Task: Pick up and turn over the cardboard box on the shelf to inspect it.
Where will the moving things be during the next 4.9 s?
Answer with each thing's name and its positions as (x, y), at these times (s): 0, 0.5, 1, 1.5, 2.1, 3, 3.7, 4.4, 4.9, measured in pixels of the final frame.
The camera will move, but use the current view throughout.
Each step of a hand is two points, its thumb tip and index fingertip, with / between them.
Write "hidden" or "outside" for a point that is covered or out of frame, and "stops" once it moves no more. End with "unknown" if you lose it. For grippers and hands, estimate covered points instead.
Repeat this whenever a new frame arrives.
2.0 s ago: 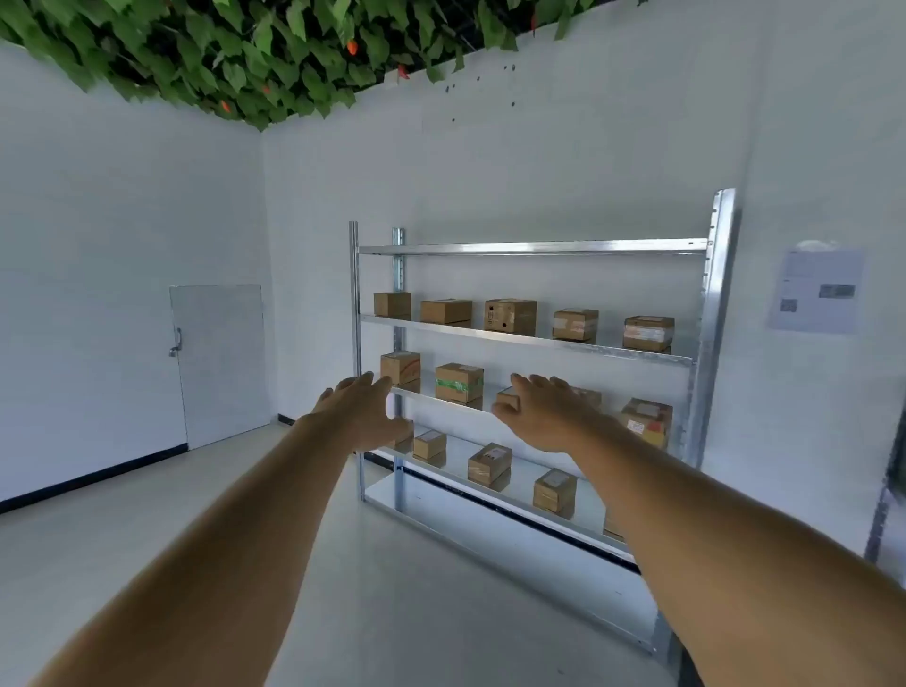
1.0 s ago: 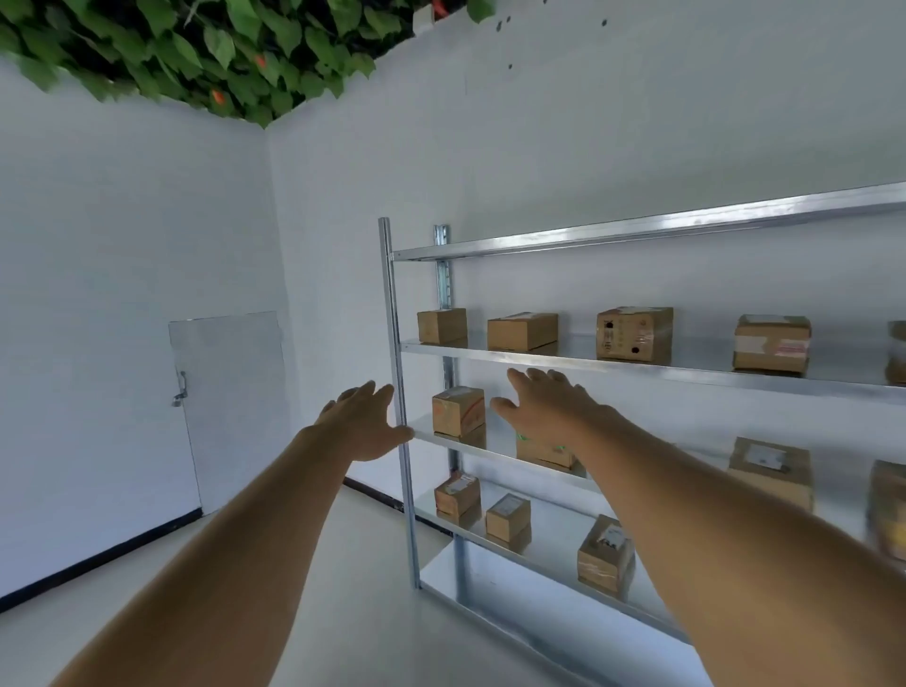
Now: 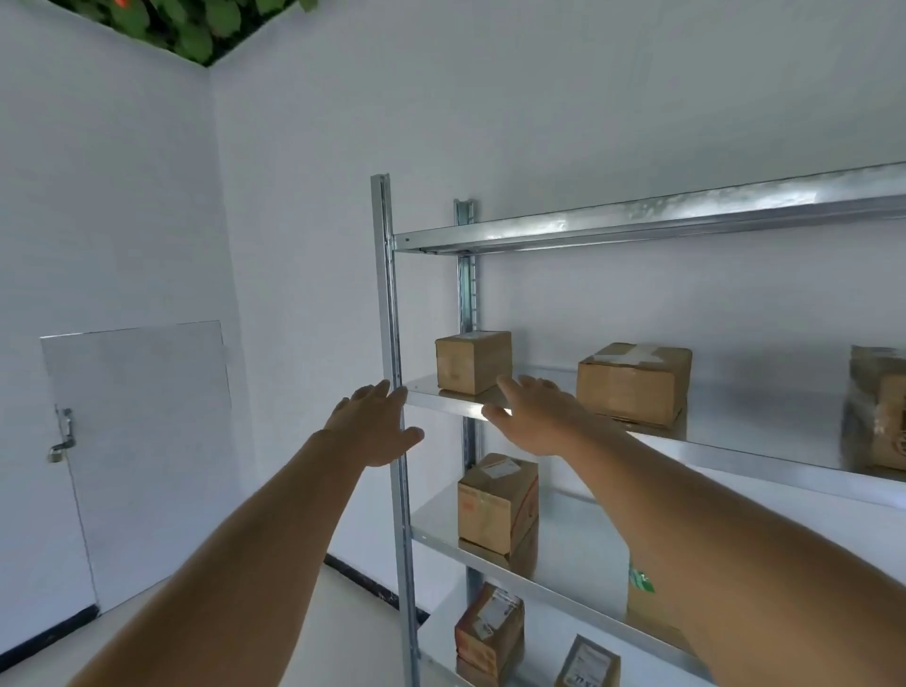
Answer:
small brown cardboard box with white shipping label: (473, 361) (473, 361) (473, 361) (473, 360) (478, 343) stops
left hand: (422, 423)/(401, 378) (417, 361)/(407, 344) (444, 330)/(442, 339) (450, 338)/(460, 356) (445, 354)/(459, 348) stops
right hand: (485, 404)/(501, 385) (473, 355)/(488, 348) (479, 334)/(493, 339) (480, 332)/(478, 350) (466, 353)/(487, 352) (467, 345)/(488, 349) (488, 351)/(492, 347) (498, 358)/(495, 348) (488, 349)/(499, 347)

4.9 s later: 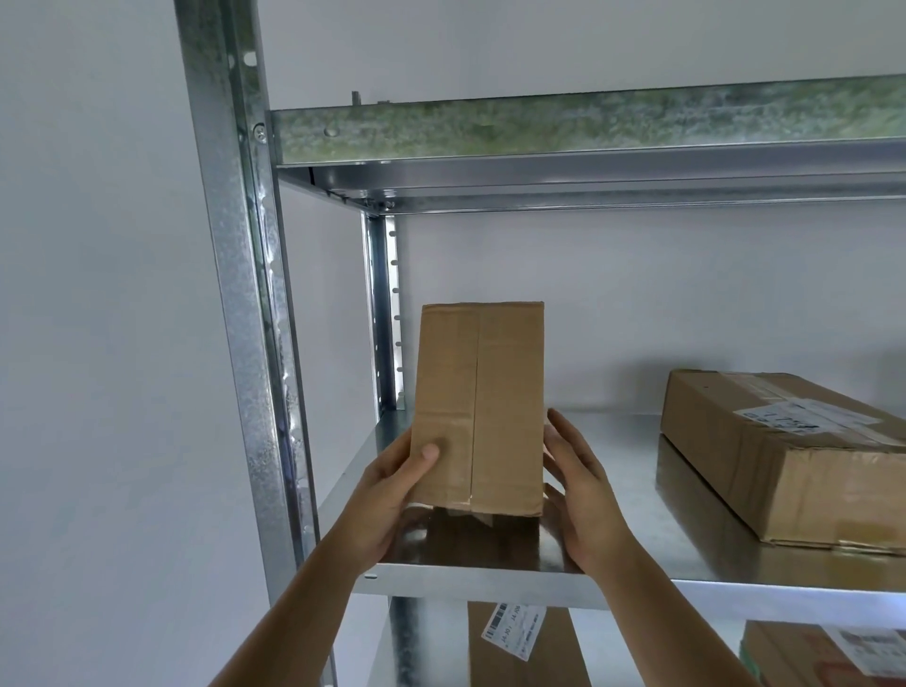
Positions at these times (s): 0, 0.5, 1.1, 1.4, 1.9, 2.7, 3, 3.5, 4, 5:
left hand: (437, 444)/(438, 425) (418, 443)/(424, 423) (421, 442)/(443, 437) (422, 439)/(442, 433) (429, 443)/(438, 432) (413, 440)/(428, 422) (412, 442)/(430, 424) (403, 432)/(417, 420) (410, 443)/(431, 428) (397, 438)/(421, 424)
right hand: (544, 425)/(539, 410) (551, 429)/(540, 416) (548, 441)/(531, 421) (545, 441)/(532, 423) (544, 432)/(534, 422) (550, 439)/(535, 426) (551, 440)/(536, 426) (547, 449)/(531, 423) (541, 455)/(528, 435) (552, 430)/(538, 414)

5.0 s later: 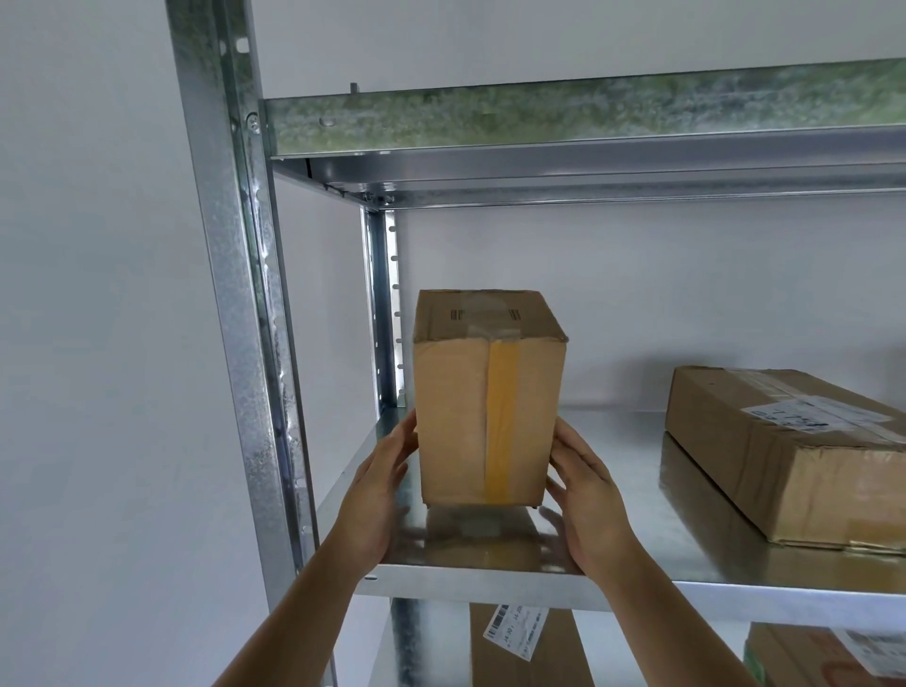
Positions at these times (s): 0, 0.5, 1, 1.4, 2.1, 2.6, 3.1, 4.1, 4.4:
small brown cardboard box with white shipping label: (487, 397) (481, 423) (484, 431) (484, 427) (485, 428) (495, 435) (489, 445) (491, 463) (489, 464)
left hand: (397, 437)/(421, 422) (397, 445)/(423, 432) (413, 437)/(426, 412) (415, 437)/(426, 408) (416, 440)/(428, 409) (400, 429)/(431, 422) (399, 425)/(430, 428) (461, 415)/(438, 446) (460, 418)/(445, 443)
right hand: (555, 429)/(540, 412) (559, 426)/(541, 416) (555, 441)/(536, 416) (550, 446)/(535, 413) (551, 445)/(534, 413) (575, 422)/(546, 423) (560, 425)/(537, 429) (515, 416)/(534, 440) (519, 420)/(533, 441)

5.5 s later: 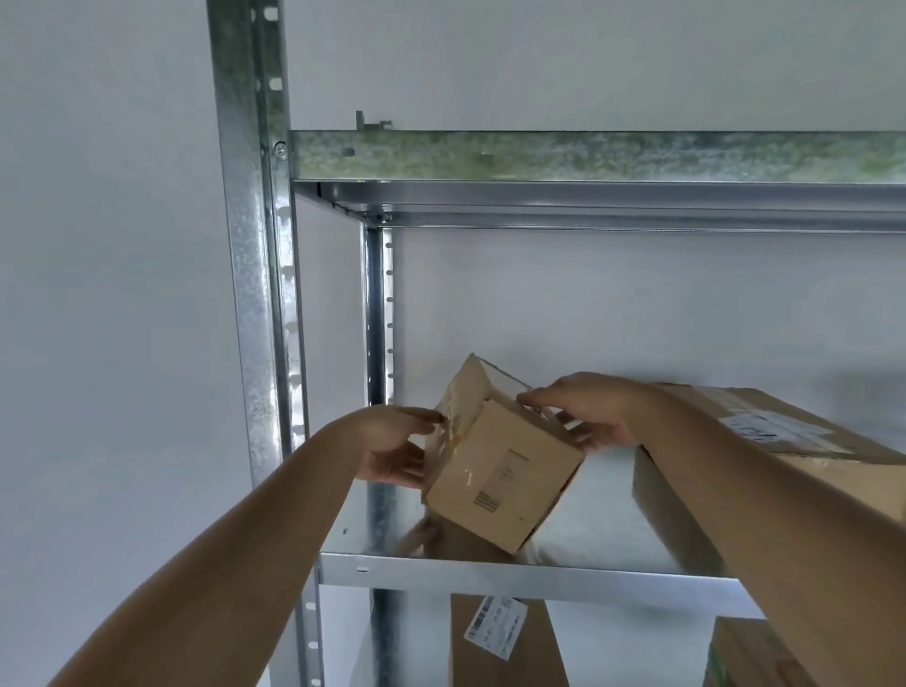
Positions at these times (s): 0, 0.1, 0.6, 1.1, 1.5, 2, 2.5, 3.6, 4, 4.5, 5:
small brown cardboard box with white shipping label: (500, 456) (486, 458) (468, 473) (466, 473) (466, 471) (498, 458) (479, 472) (473, 478) (473, 476) (485, 455) (461, 469)
left hand: (437, 435)/(443, 428) (442, 402)/(443, 437) (457, 409)/(431, 436) (451, 419)/(441, 433) (455, 413)/(438, 429) (441, 428)/(442, 410) (454, 404)/(437, 437) (454, 431)/(435, 445) (454, 413)/(437, 438) (425, 426)/(430, 416) (432, 397)/(428, 435)
right hand: (520, 401)/(530, 417) (511, 408)/(519, 411) (488, 414)/(512, 439) (487, 422)/(499, 437) (484, 412)/(507, 439) (529, 406)/(538, 427) (505, 419)/(522, 421) (498, 430)/(514, 444) (504, 404)/(517, 450) (514, 386)/(515, 432) (487, 405)/(503, 414)

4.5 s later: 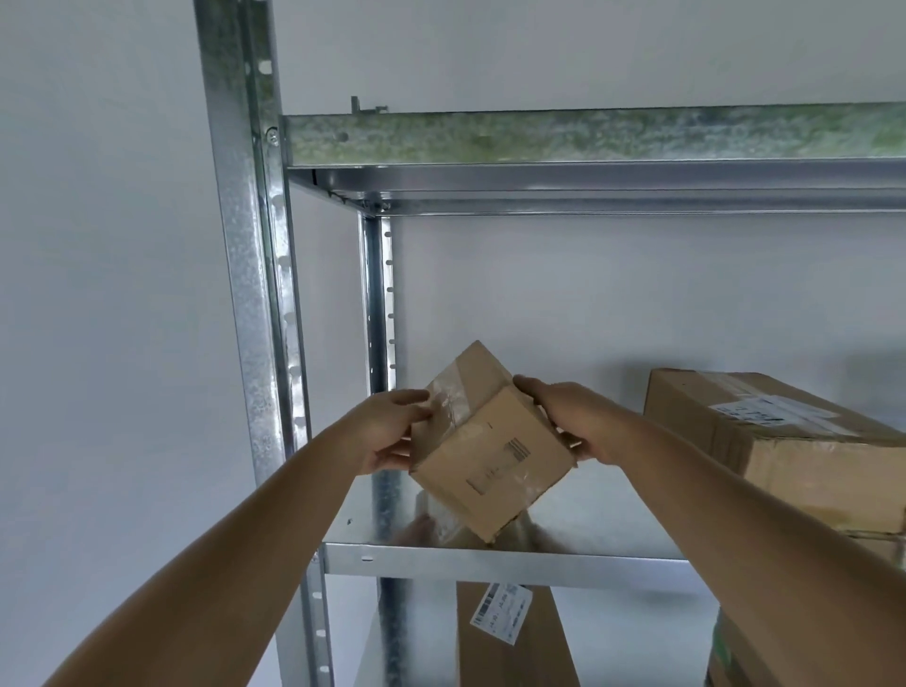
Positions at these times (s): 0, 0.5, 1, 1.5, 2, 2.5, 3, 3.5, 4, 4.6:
small brown cardboard box with white shipping label: (488, 443) (464, 458) (469, 460) (468, 462) (468, 459) (471, 405) (472, 428) stops
left hand: (428, 416)/(433, 406) (434, 387)/(431, 425) (453, 399)/(436, 428) (450, 401)/(442, 424) (453, 389)/(438, 417) (406, 344)/(433, 379) (412, 325)/(426, 371) (457, 338)/(434, 372) (457, 344)/(439, 364) (458, 344)/(445, 361)
right hand: (516, 374)/(518, 421) (490, 394)/(506, 402) (483, 404)/(510, 429) (487, 407)/(502, 423) (489, 390)/(506, 420) (496, 410)/(507, 396) (548, 400)/(538, 397) (497, 337)/(517, 372) (497, 347)/(514, 370) (499, 352)/(512, 371)

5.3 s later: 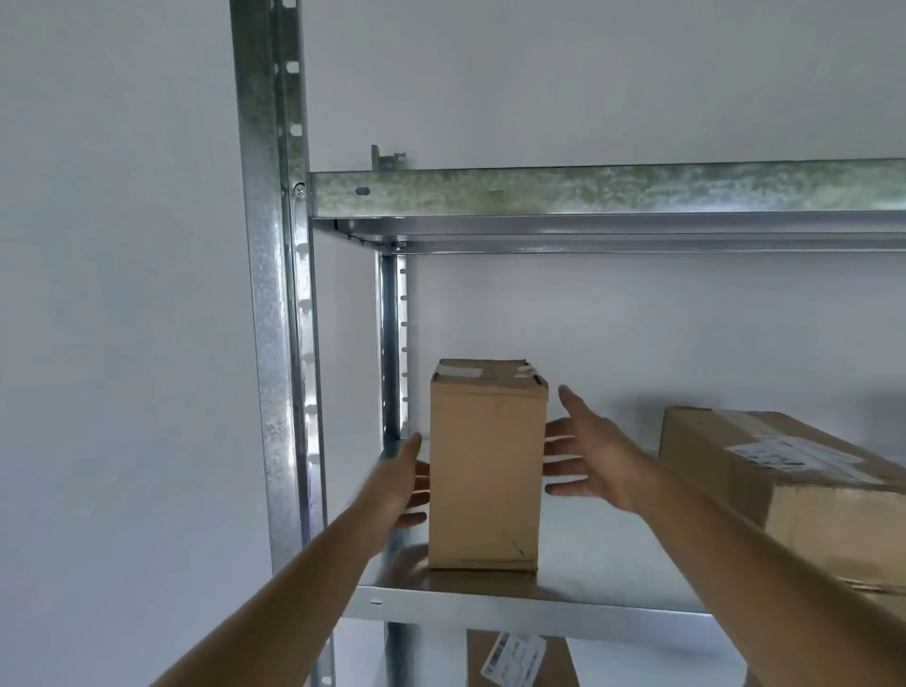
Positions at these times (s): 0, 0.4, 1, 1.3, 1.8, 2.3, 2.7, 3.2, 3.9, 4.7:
small brown cardboard box with white shipping label: (487, 466) (484, 436) (487, 390) (491, 414) (484, 461) (485, 460) (486, 462) (485, 458) (483, 450) (495, 486)
left hand: (419, 433)/(443, 473) (428, 440)/(449, 465) (429, 354)/(456, 397) (461, 357)/(455, 404) (462, 362)/(436, 413) (468, 375)/(451, 408) (468, 381)/(455, 408) (438, 344)/(442, 414) (434, 444)/(455, 459) (444, 466)/(455, 489)
right hand: (558, 389)/(537, 439) (539, 433)/(536, 446) (543, 356)/(526, 398) (519, 362)/(524, 406) (509, 366)/(534, 422) (507, 377)/(528, 426) (507, 381)/(525, 425) (534, 360)/(535, 430) (534, 451)/(516, 436) (545, 451)/(528, 488)

